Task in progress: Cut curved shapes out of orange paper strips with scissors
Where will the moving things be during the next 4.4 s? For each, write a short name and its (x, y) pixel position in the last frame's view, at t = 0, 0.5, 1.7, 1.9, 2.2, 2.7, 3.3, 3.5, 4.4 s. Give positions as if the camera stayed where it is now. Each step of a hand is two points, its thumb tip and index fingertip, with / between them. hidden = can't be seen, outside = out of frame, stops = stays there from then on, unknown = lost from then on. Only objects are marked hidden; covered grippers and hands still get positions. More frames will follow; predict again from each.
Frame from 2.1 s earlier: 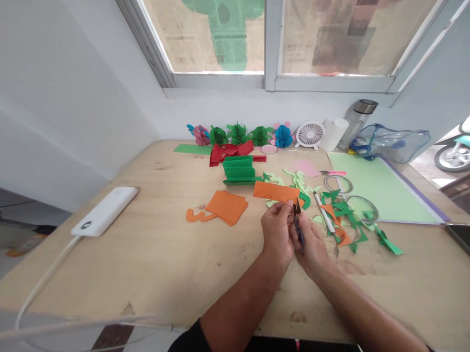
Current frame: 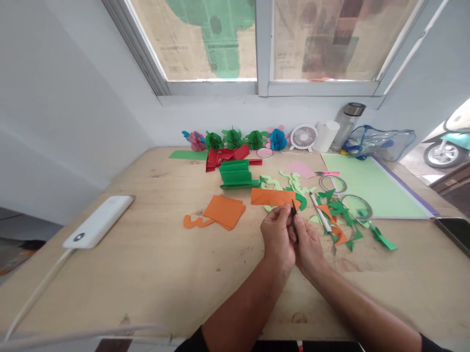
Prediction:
orange paper strip: (273, 198) (273, 198) (275, 197) (276, 196) (277, 197) (277, 196) (278, 196) (278, 195) (285, 196)
small black-bladed scissors: (295, 216) (294, 215) (294, 214) (295, 214) (296, 214) (296, 214) (297, 215) (297, 214) (323, 203)
right hand: (296, 216)/(295, 235) (296, 216)/(296, 235) (297, 213)/(297, 237) (298, 212)/(296, 234) (298, 212)/(294, 230) (298, 212)/(293, 229) (299, 211)/(296, 231) (299, 211)/(300, 234) (311, 205)/(308, 208)

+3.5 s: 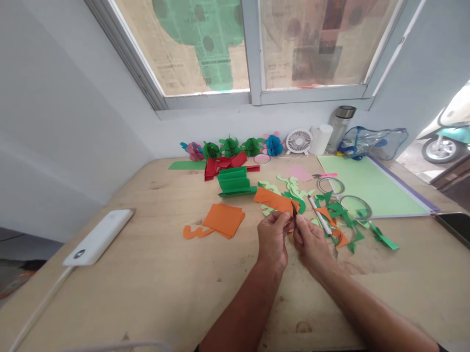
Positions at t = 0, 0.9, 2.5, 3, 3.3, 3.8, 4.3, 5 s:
small black-bladed scissors: (295, 218) (321, 206) (314, 214) (295, 220) stops
left hand: (293, 214)/(286, 220) (296, 215)/(290, 220) (282, 206)/(280, 208) (277, 203)/(275, 202) (282, 204)/(281, 205) stops
right hand: (297, 215)/(300, 238) (309, 208)/(306, 212) (318, 209)/(304, 216) (297, 216)/(290, 233) (299, 214)/(292, 229) stops

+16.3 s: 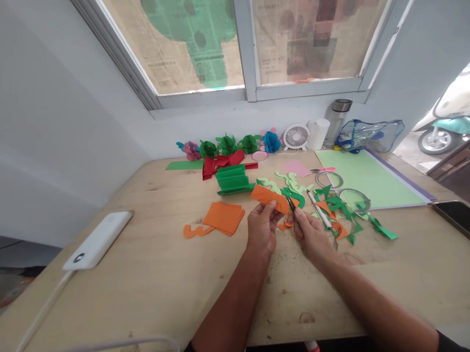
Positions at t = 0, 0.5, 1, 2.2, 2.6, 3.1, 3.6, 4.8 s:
small black-bladed scissors: (294, 210) (294, 212) (294, 212) hidden (293, 210) (290, 213) (290, 212) (305, 201)
left hand: (278, 201)/(275, 199) (281, 202)/(279, 203) (281, 202)/(279, 202) (282, 202)/(279, 203) (276, 201)/(272, 201) (276, 201)/(273, 201) (276, 201)/(274, 201) (286, 203)/(285, 202)

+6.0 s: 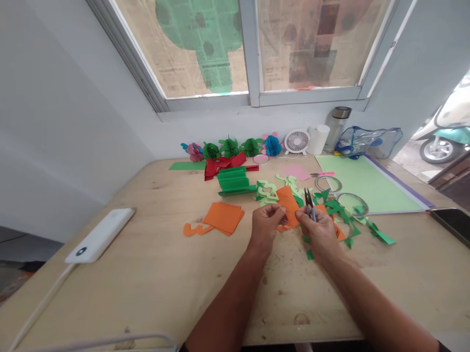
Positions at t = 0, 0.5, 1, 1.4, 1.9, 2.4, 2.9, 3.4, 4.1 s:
orange paper strip: (289, 206) (291, 204) (289, 206) (280, 200) (274, 198) (276, 199) stops
small black-bladed scissors: (309, 205) (313, 204) (305, 210) (299, 214) (294, 219) stops
left hand: (289, 208)/(287, 212) (293, 210)/(290, 211) (290, 208)/(288, 210) (277, 201)/(276, 204) (274, 198)/(273, 201) (276, 199)/(274, 203) stops

